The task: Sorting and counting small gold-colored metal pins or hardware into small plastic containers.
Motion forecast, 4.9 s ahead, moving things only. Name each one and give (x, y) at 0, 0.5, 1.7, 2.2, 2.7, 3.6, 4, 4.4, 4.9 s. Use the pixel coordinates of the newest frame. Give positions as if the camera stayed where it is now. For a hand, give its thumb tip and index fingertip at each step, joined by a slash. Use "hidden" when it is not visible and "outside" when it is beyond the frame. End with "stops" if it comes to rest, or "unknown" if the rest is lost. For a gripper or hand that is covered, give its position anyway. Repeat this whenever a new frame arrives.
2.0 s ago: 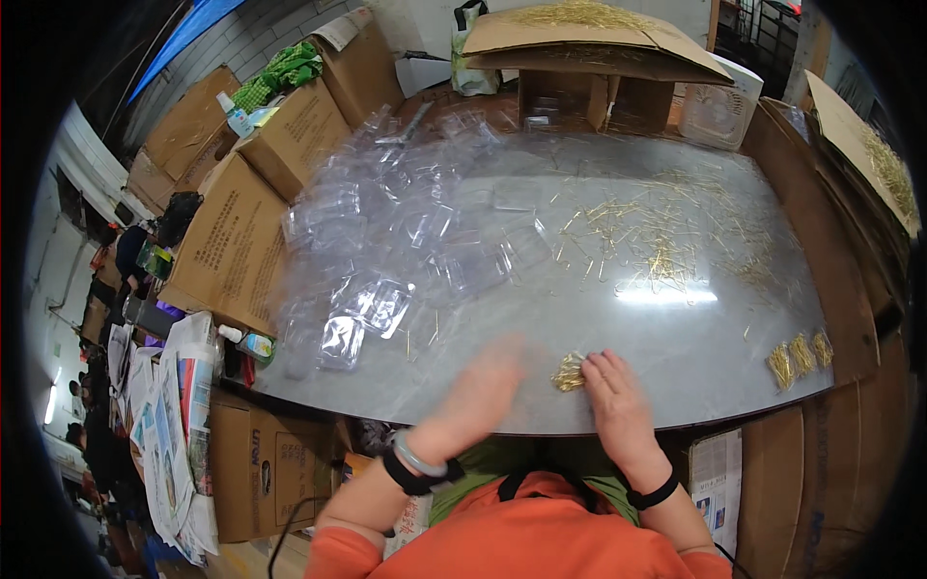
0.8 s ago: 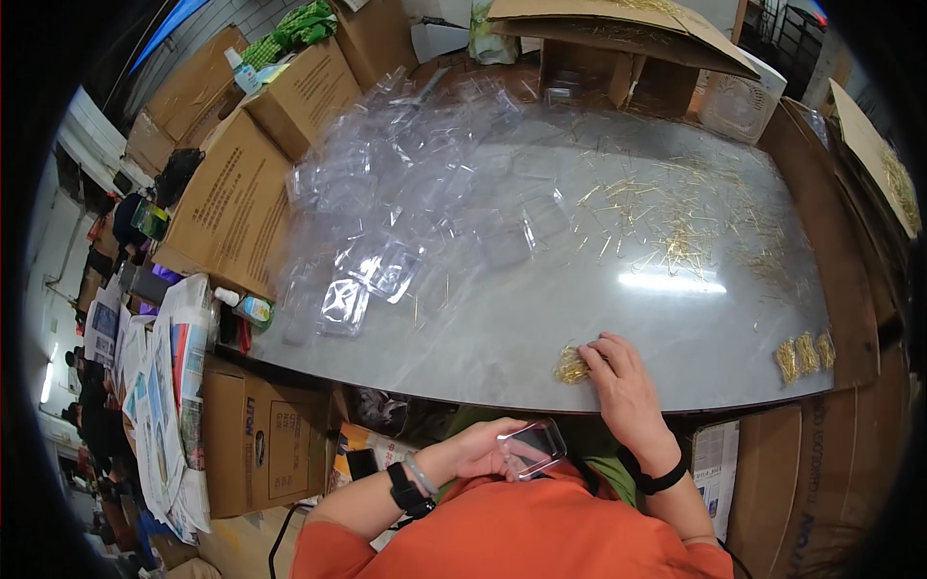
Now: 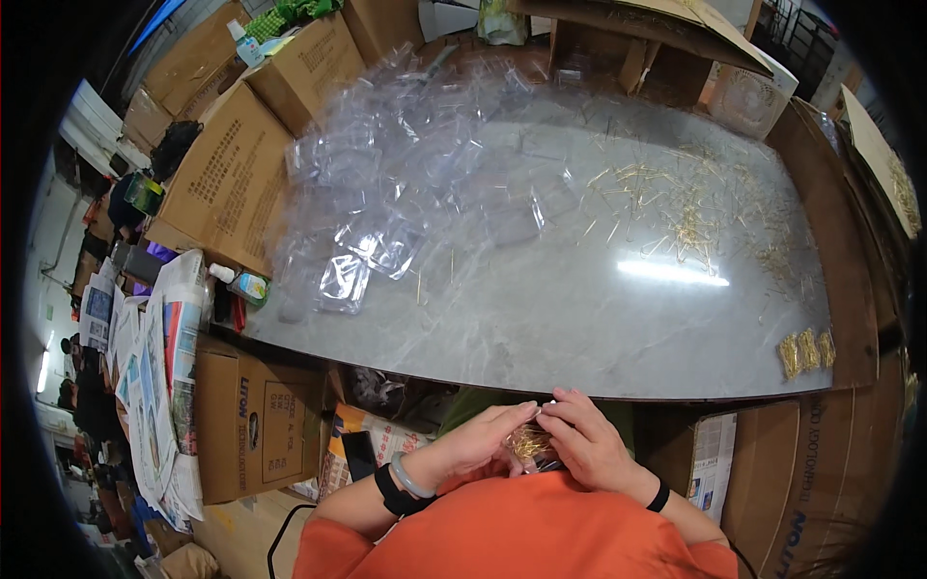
small clear plastic container: (532, 447) (548, 360) (531, 367) (563, 363) (566, 371) (564, 345) (563, 344) (552, 341) (518, 310)
bunch of gold pins: (530, 443) (548, 357) hidden (563, 365) (566, 371) (565, 347) (564, 346) (553, 341) (519, 310)
bunch of gold pins: hidden hidden hidden hidden hidden (659, 224) (654, 220) (621, 296) (625, 309)
left hand: (527, 404)/(548, 428) (558, 383)/(544, 322) (557, 383)/(525, 316) (562, 388)/(546, 330) (554, 389)/(561, 349) (543, 370)/(552, 330) (543, 371)/(551, 330) (529, 364)/(536, 323) (567, 402)/(569, 357)
right hand: (552, 437)/(540, 417) (570, 363)/(571, 344) (536, 355)/(541, 339) (586, 345)/(589, 334) (559, 394)/(570, 336) (651, 289)/(672, 242) (643, 267)/(666, 227) (624, 349)/(640, 289) (643, 351)/(661, 309)

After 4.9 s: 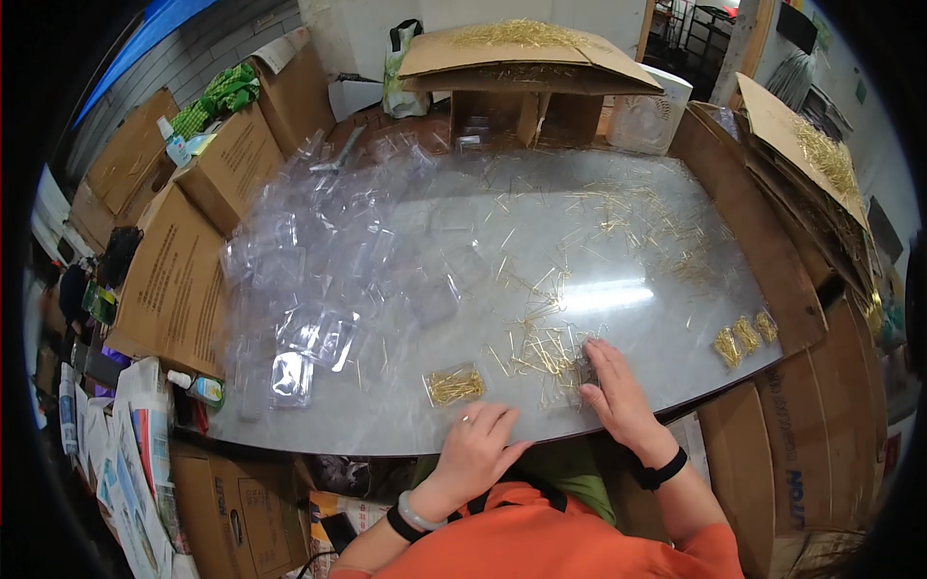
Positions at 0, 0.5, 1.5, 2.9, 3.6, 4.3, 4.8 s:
bunch of gold pins: (553, 356) (555, 359) (548, 380) (536, 396) stops
left hand: (520, 450)/(512, 410) (559, 422)/(541, 366) (546, 421)/(545, 373) (528, 425)/(529, 380) (531, 422)/(521, 384) (524, 419)/(521, 377) (529, 418)/(525, 374)
right hand: (581, 388)/(589, 347) (573, 407)/(570, 385) (568, 401)/(559, 384) (552, 400)/(537, 376) (573, 359)/(572, 347) (548, 397)/(544, 371) (549, 409)/(547, 373)

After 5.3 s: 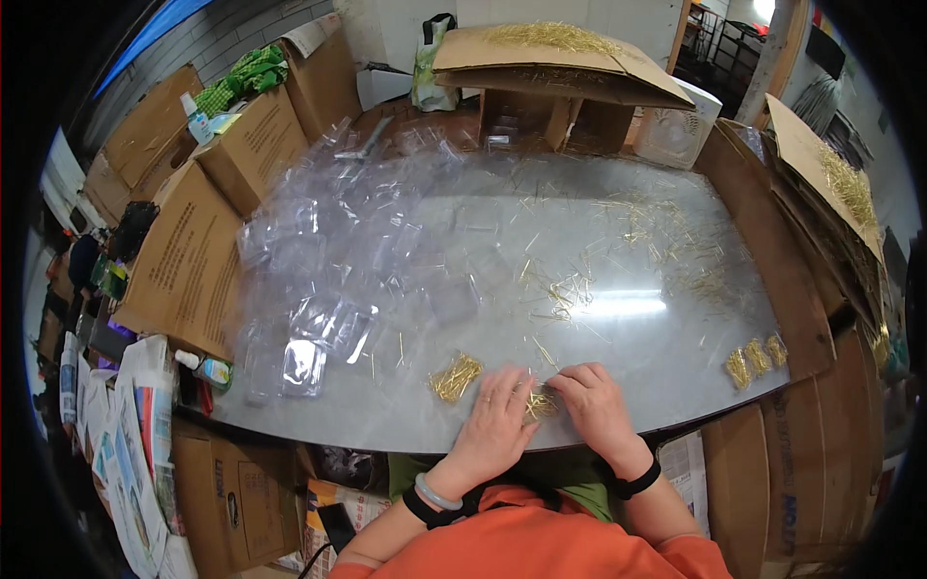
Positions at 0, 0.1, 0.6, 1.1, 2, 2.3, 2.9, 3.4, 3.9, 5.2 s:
bunch of gold pins: (540, 402) (538, 404) (541, 405) (538, 400) (518, 406) (520, 407) (531, 393) (532, 404) stops
left hand: (535, 421)/(531, 377) (532, 419)/(528, 377) (531, 423)/(529, 382) (531, 420)/(526, 373) (517, 422)/(515, 358) (507, 436)/(496, 390) (508, 410)/(513, 383) (518, 420)/(519, 379) (519, 420)/(518, 394) (530, 420)/(531, 387)
right hand: (561, 397)/(552, 383) (561, 392)/(559, 374) (549, 424)/(538, 383) (555, 419)/(553, 371) (534, 416)/(530, 387) (538, 417)/(540, 391) (533, 417)/(542, 368) (536, 424)/(542, 390) (540, 427)/(547, 390) (543, 426)/(540, 395)

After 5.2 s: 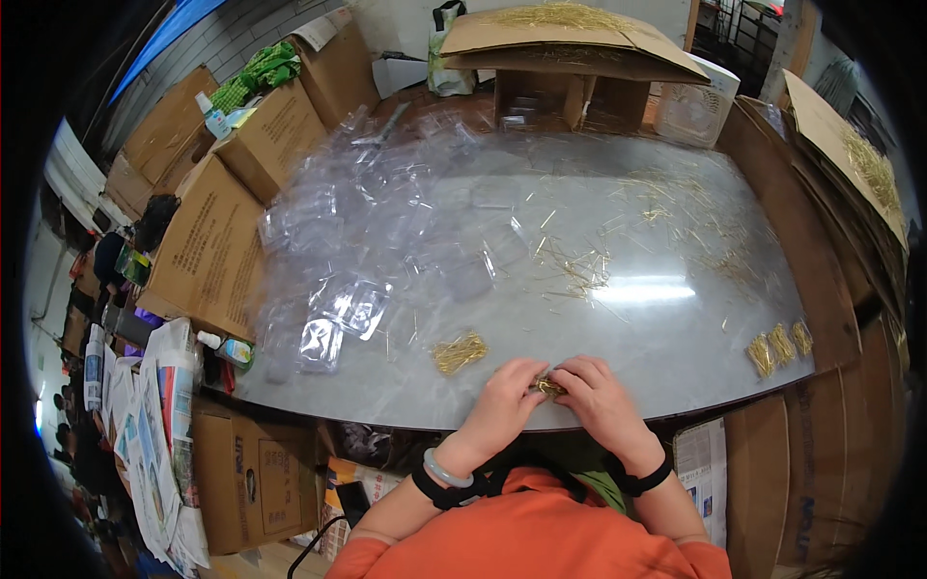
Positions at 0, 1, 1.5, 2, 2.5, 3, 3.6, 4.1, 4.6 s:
bunch of gold pins: (547, 385) (563, 386) (563, 382) (559, 385) (551, 387) (559, 381) (551, 387) (551, 385) (526, 390)
left hand: (543, 400)/(545, 367) (551, 405)/(551, 368) (543, 404)/(551, 368) (542, 407)/(548, 368) (525, 405)/(542, 357) (526, 405)/(545, 368) (536, 402)/(541, 366) (535, 402)/(542, 361) (515, 411)/(509, 378)
right hand: (557, 407)/(554, 375) (574, 411)/(582, 361) (570, 400)/(576, 361) (566, 394)/(558, 346) (546, 411)/(556, 363) (579, 391)/(575, 355) (550, 406)/(553, 359) (546, 398)/(555, 355) (553, 403)/(545, 372)

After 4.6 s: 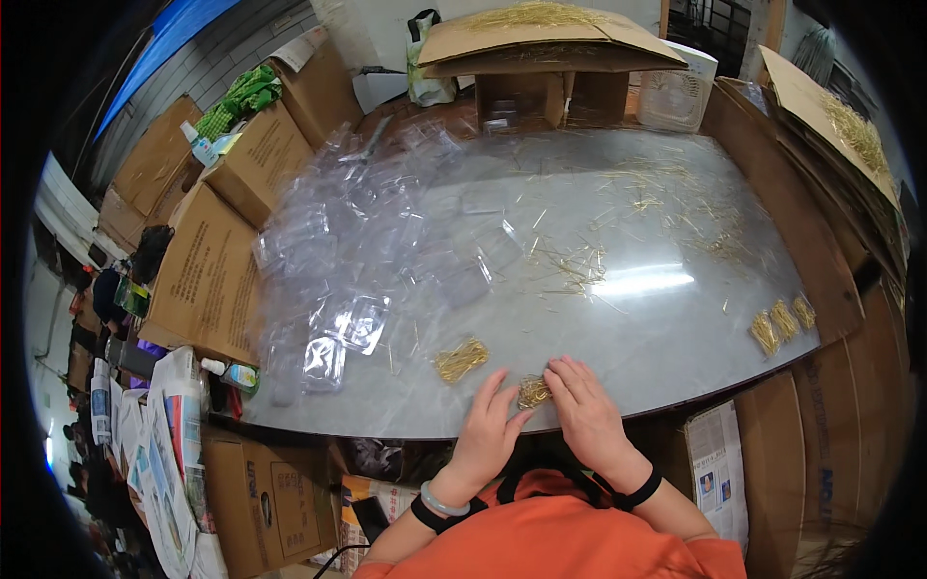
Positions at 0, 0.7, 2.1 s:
small clear plastic container: (461, 360) (461, 360) (507, 455)
bunch of gold pins: (461, 360) (461, 360) (507, 455)
bunch of gold pins: (533, 391) (533, 388) (512, 424)
left hand: (524, 412)/(515, 380) (532, 433)/(517, 399) (490, 457)/(496, 464)
right hand: (561, 401)/(550, 370) (551, 403)/(546, 371) (534, 428)/(521, 405)

